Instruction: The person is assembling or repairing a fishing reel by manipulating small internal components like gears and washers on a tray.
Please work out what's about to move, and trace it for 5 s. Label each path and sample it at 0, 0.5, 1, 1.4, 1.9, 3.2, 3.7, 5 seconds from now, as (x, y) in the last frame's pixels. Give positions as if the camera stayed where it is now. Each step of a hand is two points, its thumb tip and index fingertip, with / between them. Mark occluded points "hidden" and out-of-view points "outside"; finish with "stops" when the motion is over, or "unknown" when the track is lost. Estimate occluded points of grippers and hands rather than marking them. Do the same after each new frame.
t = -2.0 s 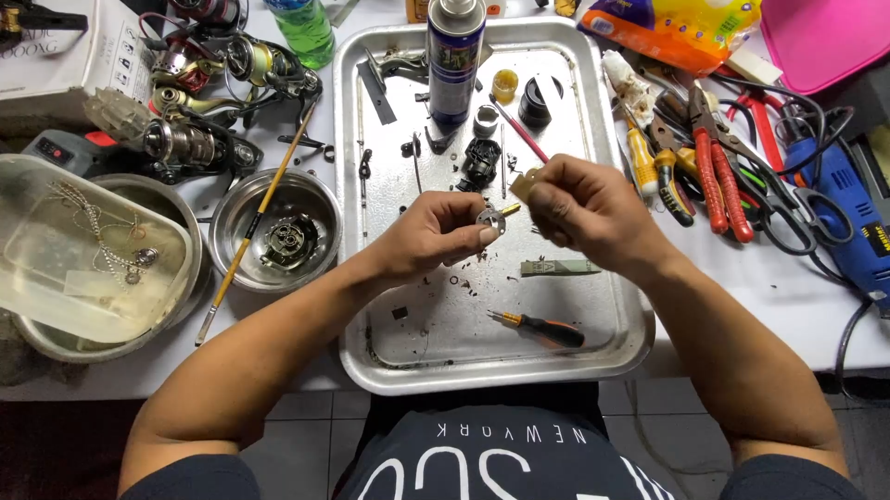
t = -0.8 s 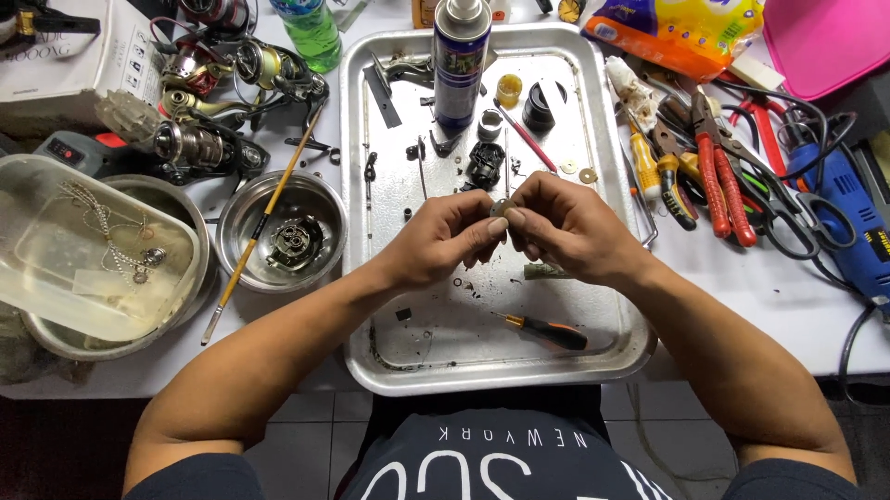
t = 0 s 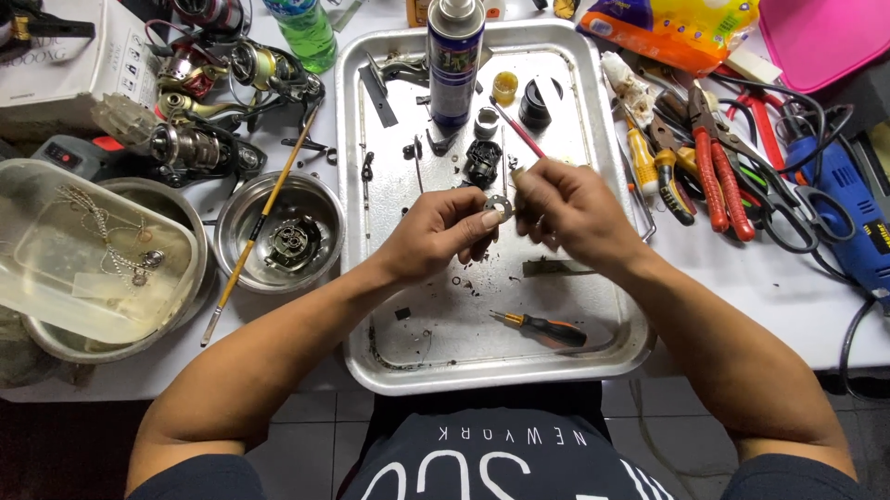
small round metal washer: (498, 208) (490, 198) (501, 204) (501, 206) (492, 198) (500, 216) (498, 207) (505, 232)
small piece of brown sandpaper: (517, 178) (518, 187) (510, 204) (511, 208) (530, 182) (508, 198) (512, 204) (501, 201)
left hand: (498, 215)/(496, 237) (483, 197)/(492, 223) (493, 205)/(499, 233) (493, 206)/(498, 237) (482, 194)/(495, 225) (505, 225)/(502, 251) (496, 211)/(498, 239) (507, 235)/(499, 260)
right hand: (522, 179)/(517, 203) (521, 195)/(515, 213) (505, 212)/(510, 229) (501, 216)/(508, 233) (535, 196)/(534, 206) (508, 205)/(508, 220) (512, 211)/(507, 215) (502, 213)/(511, 228)

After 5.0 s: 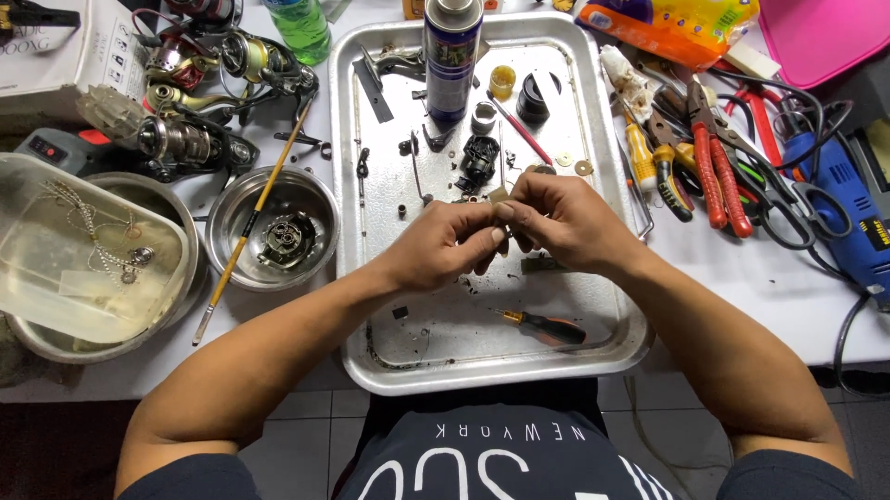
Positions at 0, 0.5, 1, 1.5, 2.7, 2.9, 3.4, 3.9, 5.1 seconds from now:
small round metal washer: (503, 229) (496, 206) (492, 200) hidden (497, 205) (497, 199) (498, 226) (493, 218) (491, 210)
small piece of brown sandpaper: (499, 197) (506, 199) (509, 186) (503, 189) (516, 234) (510, 225) (495, 202) (502, 202) (499, 195)
left hand: (505, 231)/(497, 257) (500, 217)/(497, 245) (488, 204)/(493, 232) (502, 219)/(500, 247) (487, 203)/(493, 212) (494, 215)/(497, 224) (497, 228)/(490, 243) (492, 224)/(491, 241) (495, 220)/(493, 239)
right hand: (500, 209)/(509, 225) (506, 207)/(509, 215) (506, 199)/(518, 220) (499, 199)/(504, 218) (503, 213)/(510, 224) (505, 207)/(512, 222) (501, 211)/(499, 209) (503, 213)/(503, 228) (503, 210)/(500, 225)

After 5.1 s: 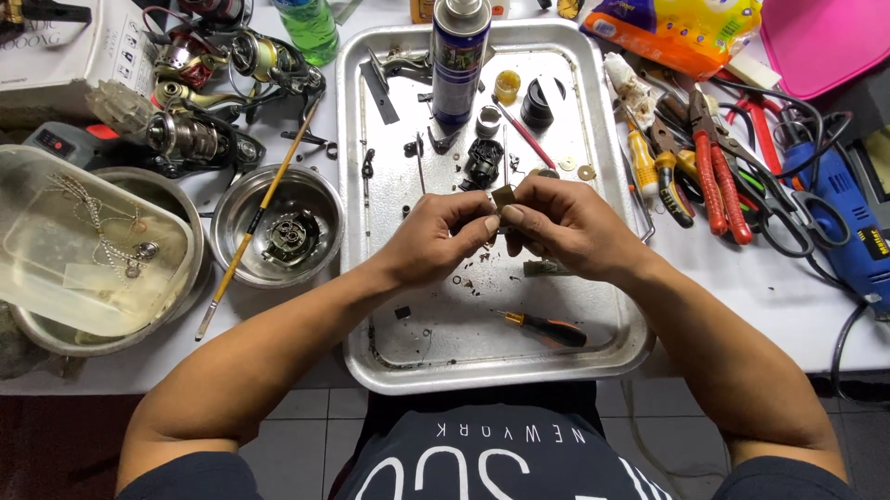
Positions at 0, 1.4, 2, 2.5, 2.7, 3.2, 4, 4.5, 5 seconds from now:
small round metal washer: (495, 212) (492, 211) (502, 223) (496, 214) (499, 223) (495, 218) (501, 231) (499, 220) (510, 239)
small piece of brown sandpaper: (503, 197) (540, 180) (513, 195) (521, 194) (513, 207) (508, 201) (505, 209) (510, 222) (525, 176)
left hand: (499, 222)/(497, 241) (488, 209)/(486, 230) (508, 235)/(504, 249) (491, 219)/(483, 239) (498, 228)/(489, 246) (503, 226)/(496, 248) (505, 239)/(495, 257) (499, 224)/(493, 245) (504, 244)/(503, 262)
right hand: (507, 213)/(503, 227) (532, 194)/(530, 190) (508, 202)/(515, 220) (528, 207)/(519, 196) (514, 216)/(512, 209) (509, 217)/(513, 225) (505, 227)/(510, 243) (505, 226)/(509, 231) (521, 185)/(521, 215)

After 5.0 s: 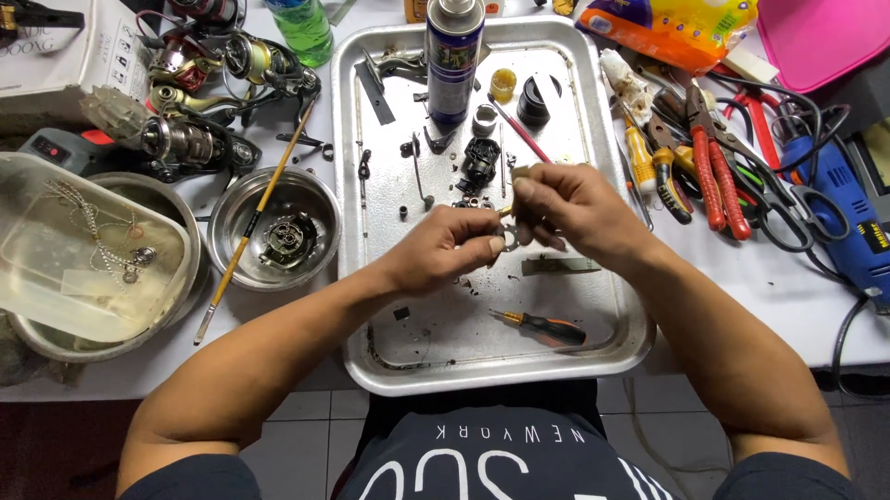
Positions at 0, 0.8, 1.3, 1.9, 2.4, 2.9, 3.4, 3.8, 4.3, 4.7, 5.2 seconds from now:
small round metal washer: (508, 239) (497, 235) (501, 235) (491, 222) (496, 232) (493, 220) (483, 206) (491, 218) (497, 228) (492, 214) (500, 211)
small piece of brown sandpaper: (521, 175) (501, 217) (501, 206) (505, 211) (496, 210) (503, 210) (538, 180) (501, 201) (497, 205) (503, 212) (516, 203)
left hand: (502, 243)/(501, 262) (501, 239)/(491, 261) (504, 241)/(484, 264) (496, 231)/(478, 254) (501, 239)/(480, 259) (497, 228)/(480, 249) (477, 208)/(469, 232) (495, 224)/(487, 247) (498, 232)/(486, 255) (490, 221)/(480, 246) (498, 220)/(491, 245)
right hand: (518, 184)/(518, 214) (507, 227)/(504, 245) (504, 219)/(512, 244) (503, 221)/(512, 245) (498, 219)/(510, 250) (502, 216)/(506, 238) (540, 190)/(537, 206) (510, 212)/(500, 201) (504, 215)/(506, 231) (508, 217)/(502, 220) (515, 219)/(506, 207)

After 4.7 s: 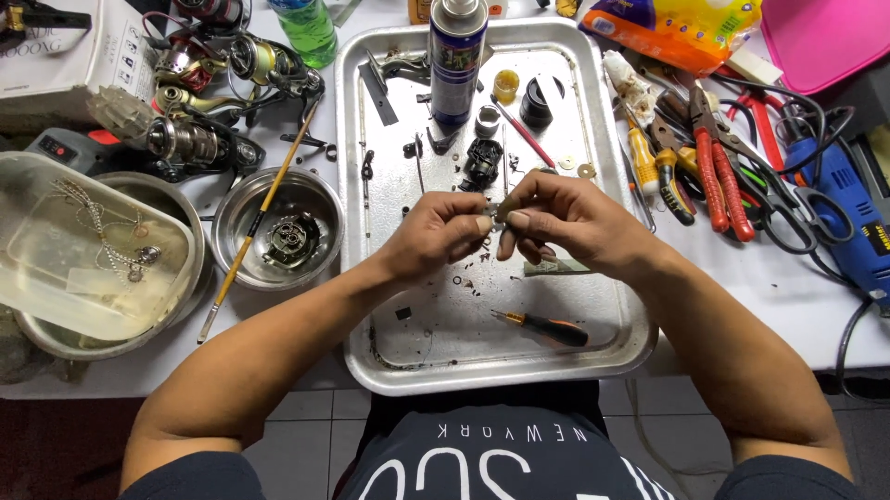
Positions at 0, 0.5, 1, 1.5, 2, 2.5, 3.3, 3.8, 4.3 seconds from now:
small piece of brown sandpaper: (505, 211) (518, 203) (527, 179) (506, 207) (503, 210) (501, 213) hidden hidden (532, 184)
left hand: (491, 220)/(482, 245) (500, 219)/(493, 244) (482, 206)/(486, 219) (504, 223)/(507, 232) (504, 231)/(506, 235) (503, 234)/(503, 237) (503, 256)/(497, 258) (506, 252)/(502, 252) (493, 210)/(489, 216)
right hand: (510, 216)/(503, 219) (516, 218)/(508, 206) (537, 192)/(519, 185) (507, 214)/(516, 231) (505, 216)/(510, 236) (503, 216)/(515, 229) (499, 245)/(523, 258) (510, 241)/(523, 250) (546, 185)/(528, 186)

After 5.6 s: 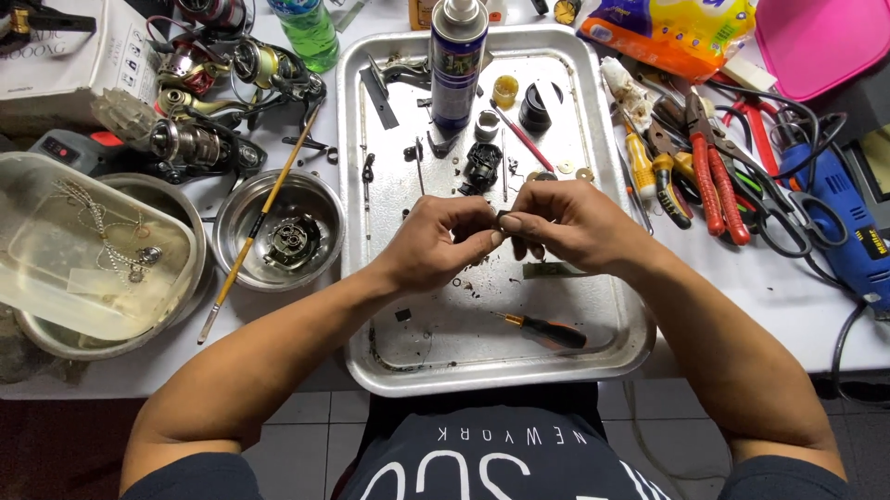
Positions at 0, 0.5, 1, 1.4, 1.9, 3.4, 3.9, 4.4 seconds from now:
small round metal washer: (499, 222) (499, 222) (491, 203) (498, 197) (508, 229) (502, 210) hidden hidden
small piece of brown sandpaper: (502, 214) (501, 209) (518, 200) (509, 194) (501, 215) (511, 202) (499, 224) (501, 208)
left hand: (502, 235)/(499, 248) (506, 231)/(502, 243) (491, 209)/(487, 221) (494, 204)/(492, 212) (504, 235)/(505, 239) (496, 217)/(501, 234) (501, 231)/(503, 248) (500, 221)/(501, 232)
right hand: (502, 221)/(511, 238) (501, 214)/(509, 236) (527, 193)/(518, 206) (509, 198)/(500, 193) (504, 214)/(507, 222) (514, 193)/(513, 189) (504, 203)/(510, 238) (509, 207)/(505, 222)

